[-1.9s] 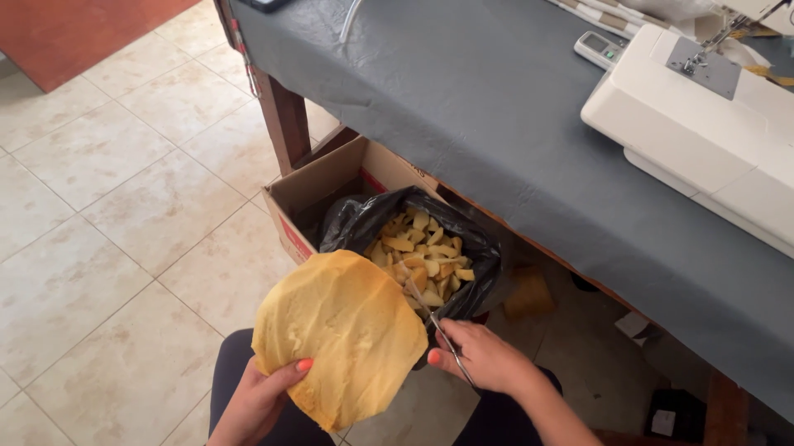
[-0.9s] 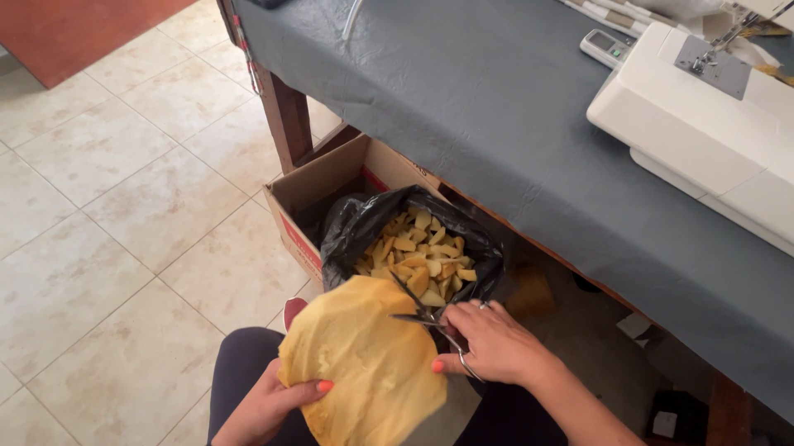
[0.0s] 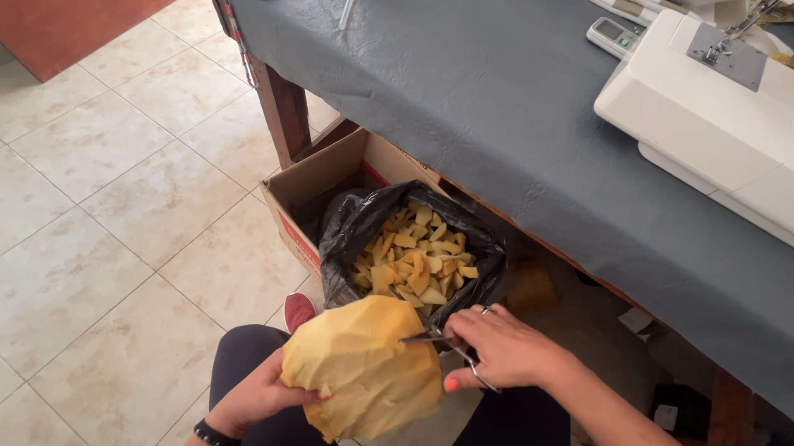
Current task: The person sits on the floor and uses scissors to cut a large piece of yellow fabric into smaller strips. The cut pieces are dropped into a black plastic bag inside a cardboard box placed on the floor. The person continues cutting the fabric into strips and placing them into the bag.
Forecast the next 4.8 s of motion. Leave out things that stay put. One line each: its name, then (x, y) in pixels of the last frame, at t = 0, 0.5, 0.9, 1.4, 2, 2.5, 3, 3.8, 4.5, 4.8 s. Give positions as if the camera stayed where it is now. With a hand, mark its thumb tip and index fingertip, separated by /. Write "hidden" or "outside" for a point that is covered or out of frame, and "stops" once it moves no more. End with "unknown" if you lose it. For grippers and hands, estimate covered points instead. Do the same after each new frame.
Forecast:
large yellow foam piece: (363, 365) (377, 352) (379, 356) (362, 357) (376, 339) (374, 354) (379, 334) (375, 437) (329, 374) (325, 359)
metal scissors: (447, 339) (453, 332) (458, 331) (474, 337) (458, 313) (462, 334) (472, 288) (487, 361) (441, 365) (438, 334)
left hand: (327, 392)/(335, 351) (343, 383)/(346, 328) (344, 350)/(340, 311) (329, 357)/(329, 303) (349, 324)/(361, 283) (358, 337)/(381, 293) (368, 311)/(378, 276) outside/(313, 364) (294, 419)/(274, 358) (302, 397)/(280, 343)
right hand: (441, 383)/(464, 350) (443, 367)/(477, 366) (447, 360)/(478, 368) (466, 359)/(489, 353) (452, 349)/(473, 353) (460, 380)/(482, 344) (466, 322)/(485, 331) (444, 397)/(435, 365) (412, 392)/(445, 385) (417, 359)/(444, 375)

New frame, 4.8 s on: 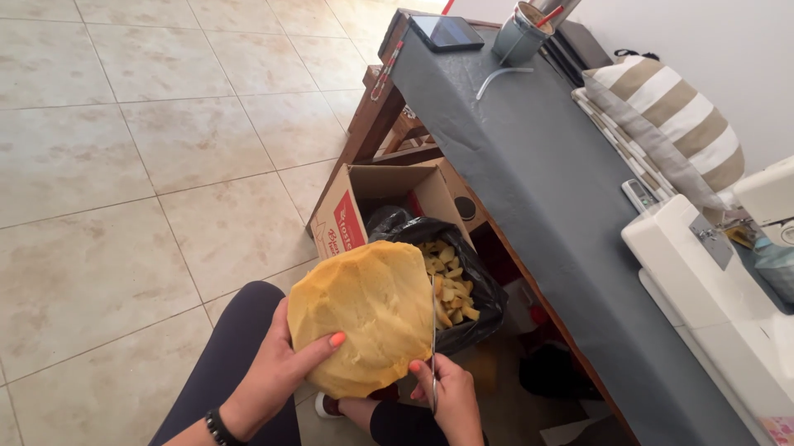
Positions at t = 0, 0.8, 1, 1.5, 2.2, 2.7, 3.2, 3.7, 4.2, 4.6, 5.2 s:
large yellow foam piece: (361, 317) (355, 309) (363, 305) (354, 288) (372, 304) (369, 303) (373, 314) (369, 298) (369, 307) (358, 283) (366, 353)
metal scissors: (434, 347) (421, 351) (422, 348) (434, 329) (444, 333) (447, 333) (433, 354) (433, 340) (432, 342) (446, 333) (462, 348)
left hand: (340, 336)/(322, 291) (316, 319)/(317, 289) (324, 315)/(325, 287) (316, 297)/(322, 277) (362, 355)/(358, 306) (357, 346)/(352, 310) (350, 349)/(350, 317) (349, 339)/(350, 308) (351, 353)/(351, 315) (347, 332)/(345, 296) (315, 360)/(339, 303)
right hand: (410, 359)/(423, 385) (399, 364)/(400, 351) (399, 360)/(406, 383) (413, 348)/(419, 371) (425, 348)/(438, 354) (435, 350)/(430, 376) (419, 361)/(407, 340) (422, 350)/(419, 381) (413, 352)/(416, 374) (432, 346)/(423, 370) (429, 373)/(418, 352)

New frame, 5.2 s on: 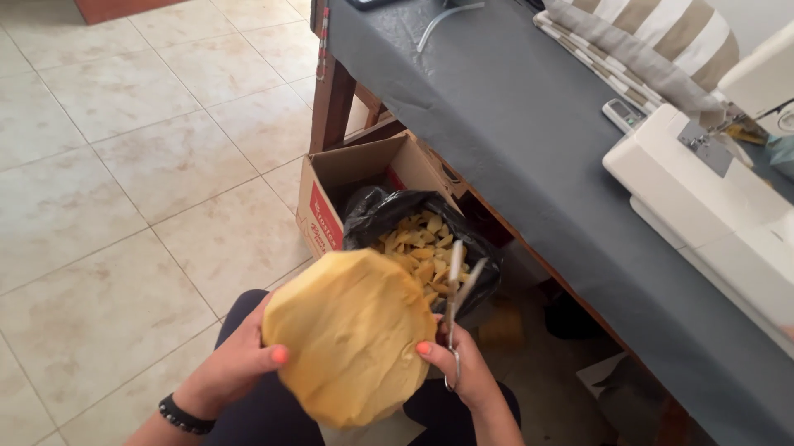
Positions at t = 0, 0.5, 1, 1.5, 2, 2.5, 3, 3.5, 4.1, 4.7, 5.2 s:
large yellow foam piece: (350, 336) (329, 324) (345, 296) (324, 308) (335, 300) (328, 285) (336, 300) (349, 291) (343, 306) (359, 300) (366, 303)
metal scissors: (452, 310) (419, 330) (422, 307) (425, 333) (416, 321) (431, 316) (422, 341) (419, 325) (424, 323) (433, 301) (429, 304)
left hand: (286, 355)/(315, 293) (298, 333)/(304, 304) (319, 308)/(322, 284) (286, 313)/(298, 285) (303, 302)/(311, 277) (283, 268)/(302, 256) (296, 264)/(314, 256) (312, 254)/(326, 248) (312, 265)/(325, 262) (333, 259)/(340, 253) (340, 272)/(343, 258)
right hand: (420, 341)/(410, 323) (403, 361)/(426, 353) (406, 332)/(431, 352) (415, 354)/(422, 352) (399, 342)/(415, 361) (419, 333)/(427, 352) (409, 351)/(422, 360) (403, 336)/(415, 361) (420, 338)/(426, 352) (419, 318)/(438, 345) (409, 331)/(446, 335)

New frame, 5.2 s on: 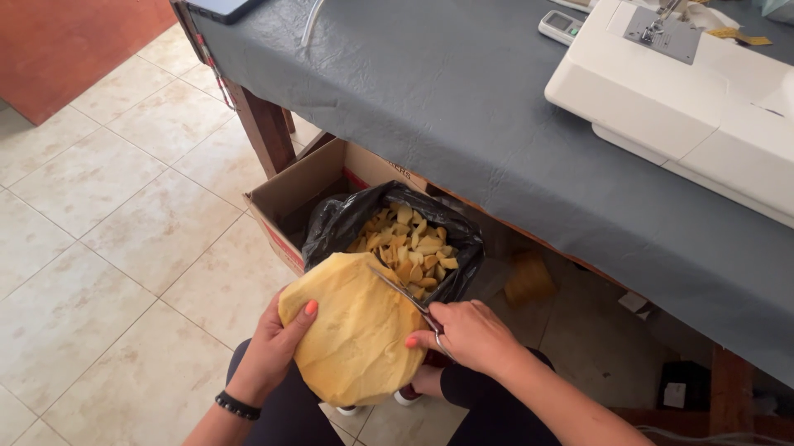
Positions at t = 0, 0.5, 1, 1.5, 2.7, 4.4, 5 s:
large yellow foam piece: (354, 327) (351, 323) (347, 331) (349, 327) (360, 341) (597, 276) (608, 330)
metal scissors: (419, 306) (429, 293) (421, 308) (427, 306) (433, 301) (724, 378) outside
black plastic bag of yellow scraps: (399, 245) (399, 245) (399, 245) (399, 245) (399, 245) (399, 245) (420, 270)
cardboard box with red print: (330, 208) (330, 208) (330, 208) (330, 208) (330, 208) (330, 208) (353, 236)
left hand: (313, 307)/(317, 288) (307, 293)/(313, 285) (301, 307)/(303, 298) (304, 297)/(314, 290) (316, 308)/(322, 301) (400, 367)/(398, 319) (425, 357)/(421, 357)
right hand: (404, 343)/(447, 332) (418, 321)/(448, 331) (412, 342)/(456, 335) (422, 335)/(457, 348) (424, 335)/(459, 344) (668, 360)/(659, 357) (641, 405)/(648, 428)

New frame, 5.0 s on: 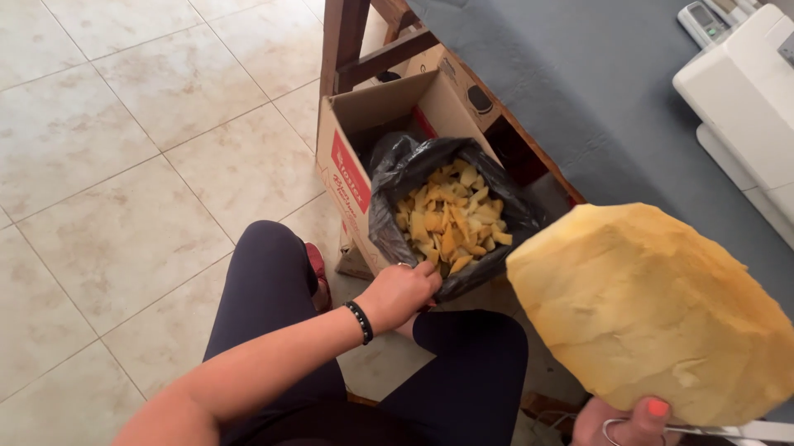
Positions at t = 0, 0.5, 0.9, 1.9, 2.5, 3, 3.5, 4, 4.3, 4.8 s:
large yellow foam piece: (651, 312) (516, 264) (396, 264) (377, 250) (373, 254) (382, 251) (363, 246) (372, 257) (374, 253) (372, 263)
metal scissors: (695, 431) (632, 305) (525, 259) (443, 274) (454, 276) (448, 270) (465, 272) (445, 273) (451, 270) (445, 281)
black plastic bag of yellow scraps: (449, 216) (473, 199) stops
cardboard box with red print: (399, 159) (407, 141) stops
left hand: (429, 293)/(426, 291) (387, 261)/(402, 200) (365, 287)/(374, 254) (350, 263)/(351, 250) (348, 274)/(339, 232) (359, 279)/(357, 252) (332, 265)/(329, 242) (345, 278)/(348, 259) (343, 270)/(343, 251) (337, 278)/(347, 254)
right hand: (655, 382)/(658, 400) (592, 326)/(596, 279) (496, 277)/(486, 264) (427, 302)/(441, 311) (432, 299)/(461, 311) (425, 296)/(446, 311) (456, 289)/(461, 305) (424, 300)/(455, 311) (437, 293)/(442, 312) (424, 310)/(436, 312)

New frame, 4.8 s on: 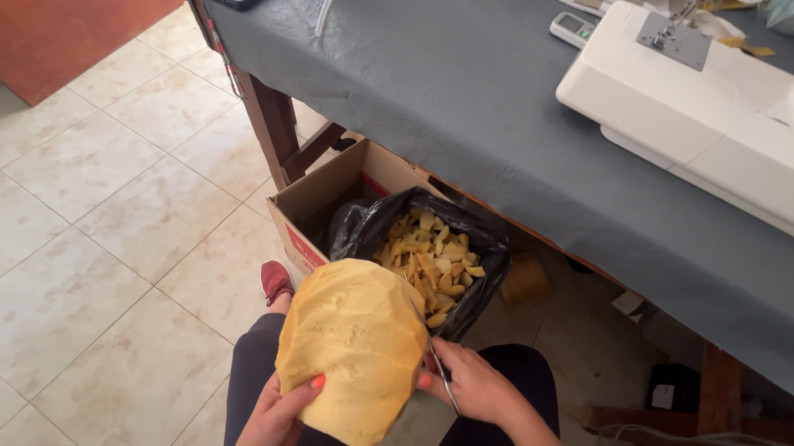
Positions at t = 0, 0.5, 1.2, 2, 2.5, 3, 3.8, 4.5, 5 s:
large yellow foam piece: (352, 349) (348, 339) (356, 355) (365, 358) (365, 346) (369, 355) (375, 359) (371, 351) (381, 351)
metal scissors: (429, 343) (428, 334) (432, 346) (442, 337) (446, 327) (446, 338) (448, 329) (469, 319) (461, 322)
left hand: (319, 380)/(327, 346) (313, 370)/(320, 339) (324, 381)/(342, 359) (335, 389)/(336, 346) (336, 375)/(337, 338) (337, 384)/(346, 358) (347, 383)/(354, 357) (337, 372)/(346, 341) (351, 372)/(357, 341)
right hand: (415, 383)/(433, 376) (417, 363)/(429, 386) (425, 368)/(445, 380) (423, 377)/(462, 366) (433, 350)/(452, 366) (429, 373)/(461, 359) (435, 374)/(472, 351) (458, 348)/(487, 342) (452, 351)/(480, 361)

